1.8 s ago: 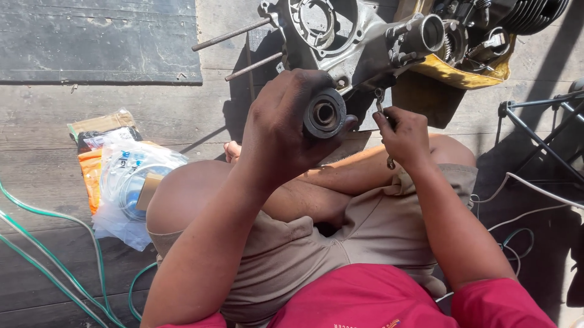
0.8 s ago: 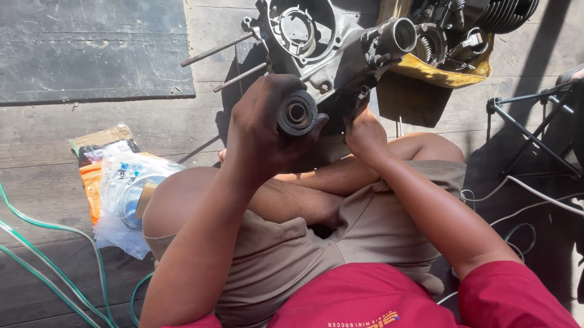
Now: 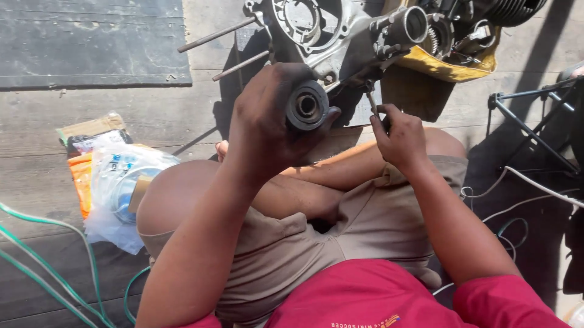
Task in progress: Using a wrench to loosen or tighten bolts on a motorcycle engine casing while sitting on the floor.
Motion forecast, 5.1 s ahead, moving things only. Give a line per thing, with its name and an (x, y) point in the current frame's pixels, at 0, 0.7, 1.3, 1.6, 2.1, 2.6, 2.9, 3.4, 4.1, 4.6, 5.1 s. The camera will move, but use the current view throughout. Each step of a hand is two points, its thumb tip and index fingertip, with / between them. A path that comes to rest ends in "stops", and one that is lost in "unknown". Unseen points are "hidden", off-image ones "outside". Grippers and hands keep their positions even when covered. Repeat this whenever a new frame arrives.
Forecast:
silver engine casing with long arm: (328, 52) (351, 46) (363, 41) (360, 40) (350, 39) (364, 51) (363, 57) (347, 52) (339, 50) (337, 43) (361, 56)
metal ring wrench: (377, 116) (380, 110) (381, 111) (387, 106) (391, 106) (354, 114) (331, 130) (380, 115) (385, 105) (376, 114) (349, 111)
left hand: (333, 112)/(314, 79) (326, 115)/(306, 81) (322, 113)/(304, 80) (325, 114)/(307, 80) (325, 112)/(305, 79) (328, 121)/(301, 90) (328, 120)/(302, 89) (335, 117)/(306, 87) (328, 121)/(309, 88) (326, 125)/(303, 89) (324, 123)/(304, 91)
right hand: (375, 119)/(379, 112) (382, 112)/(386, 109) (381, 114)/(387, 117) (387, 107)/(392, 108) (390, 106)/(398, 109) (349, 117)/(358, 123) (331, 136)/(332, 132) (379, 115)/(381, 114) (386, 106)/(399, 114) (374, 112)/(379, 117) (341, 120)/(354, 109)

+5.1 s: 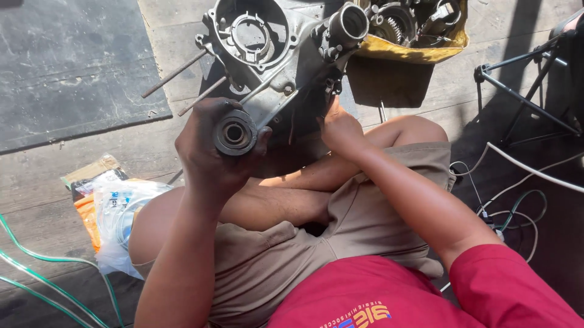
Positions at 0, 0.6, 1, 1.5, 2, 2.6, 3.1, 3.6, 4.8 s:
silver engine casing with long arm: (284, 64) (267, 72) (249, 70) (242, 67) (253, 64) (276, 69) (263, 73) (246, 77) (274, 64)
metal ring wrench: (327, 108) (352, 111) (357, 101) (360, 96) (341, 110) (324, 133) (360, 113) (363, 100) (333, 114)
right hand: (321, 118)/(332, 105) (354, 115)/(354, 110) (359, 104)/(371, 107) (362, 97)/(371, 98) (339, 118)/(348, 107) (324, 138)/(326, 137) (362, 118)/(363, 113) (370, 103)/(375, 105) (322, 124)/(334, 106)

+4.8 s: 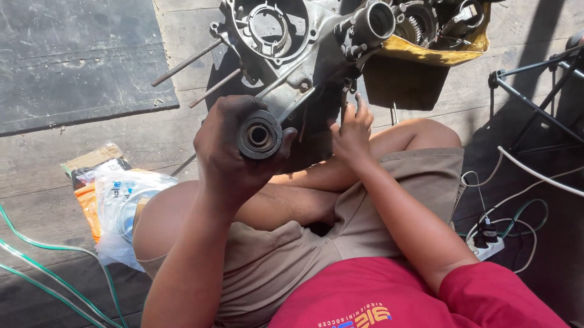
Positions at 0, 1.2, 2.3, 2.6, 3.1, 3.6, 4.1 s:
silver engine casing with long arm: (300, 60) (271, 65) (280, 62) (298, 56) (344, 55) (355, 62) (324, 70)
metal ring wrench: (343, 113) (378, 99) (377, 100) (357, 109) (338, 102) (346, 125) (361, 123)
left hand: (289, 134)/(259, 108) (295, 133)/(264, 103) (296, 132)/(262, 107) (297, 140)/(262, 112) (294, 135)/(267, 106) (275, 124)/(250, 95) (247, 141)/(211, 102)
right hand: (331, 123)/(345, 105) (379, 102)/(389, 106) (377, 100)/(384, 105) (343, 122)/(360, 87) (314, 130)/(341, 97) (344, 133)/(344, 129) (365, 114)/(371, 102)

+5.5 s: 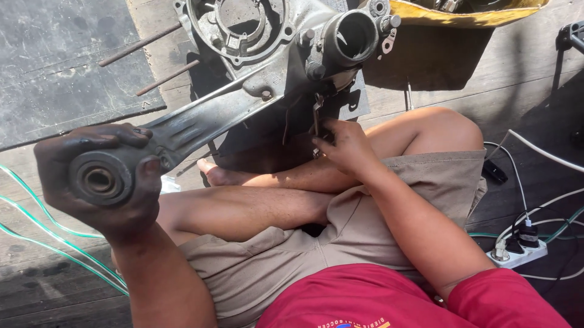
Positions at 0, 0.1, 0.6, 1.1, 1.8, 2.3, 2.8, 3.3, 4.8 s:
silver engine casing with long arm: (262, 64) (257, 64) (241, 66) (232, 66) (217, 78) (215, 76) (213, 81) (194, 77) (200, 82)
metal ring wrench: (317, 126) (318, 123) (325, 127) (332, 136) (318, 121) (336, 139) (320, 123) (339, 142) (338, 134)
left hand: (153, 154)/(91, 146) (153, 154)/(95, 144) (157, 146)/(90, 135) (160, 145)/(106, 129) (152, 152)/(101, 142) (159, 156)/(109, 143) (156, 153)/(109, 147) (151, 157)/(96, 145) (151, 156)/(100, 146)
right hand: (319, 144)/(319, 135) (319, 139)/(317, 127) (323, 137)/(328, 137) (330, 140)/(337, 153) (314, 130)/(326, 139) (336, 150)/(345, 165) (321, 137)/(326, 133) (343, 154)/(351, 164) (337, 150)/(338, 150)

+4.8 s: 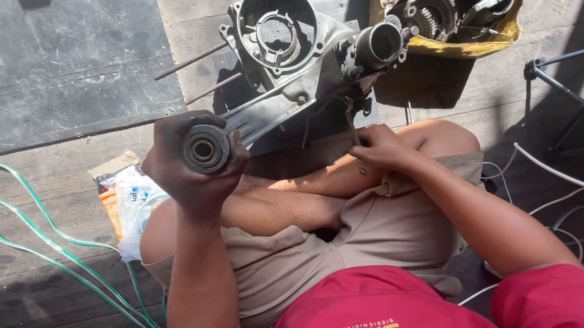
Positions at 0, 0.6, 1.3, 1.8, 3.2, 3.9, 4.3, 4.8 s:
silver engine casing with long arm: (297, 71) (304, 70) (286, 83) (250, 102) (276, 91) (304, 71) stops
metal ring wrench: (356, 137) (342, 122) (351, 139) (380, 124) (360, 131) (345, 120) stops
left hand: (238, 136)/(206, 122) (244, 138)/(211, 124) (252, 135)/(216, 124) (250, 138)/(216, 127) (244, 137)/(211, 129) (249, 133)/(219, 124) stops
right hand: (356, 150)/(355, 151) (337, 139)/(352, 133) (352, 154)/(355, 137) (378, 128)/(388, 124) (366, 147)/(368, 145) (344, 137)/(349, 130) (348, 137)/(351, 132) (344, 136)/(344, 129)

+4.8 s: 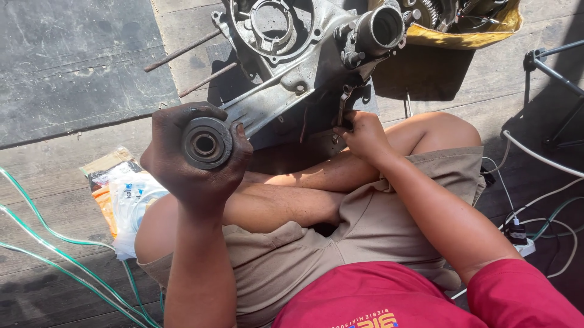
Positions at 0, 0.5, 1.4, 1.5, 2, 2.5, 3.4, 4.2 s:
silver engine casing with long arm: (295, 61) (294, 63) (268, 76) (263, 79) (244, 91) (233, 98) (224, 88) (232, 78)
metal ring wrench: (340, 115) (338, 116) (378, 132) (381, 125) (381, 122) (362, 104) (374, 106) (377, 98)
left hand: (241, 128)/(207, 115) (244, 128)/(208, 113) (245, 125)/(208, 115) (245, 129)/(211, 118) (247, 131)/(205, 119) (256, 140)/(212, 126) (268, 142)/(225, 121) (268, 143)/(229, 127)
right hand: (340, 131)/(340, 125) (337, 134)/(336, 128) (384, 139)/(379, 122) (387, 131)/(384, 117) (390, 127)/(388, 116) (382, 118)/(391, 122) (385, 119)/(398, 127) (383, 99)/(400, 107)

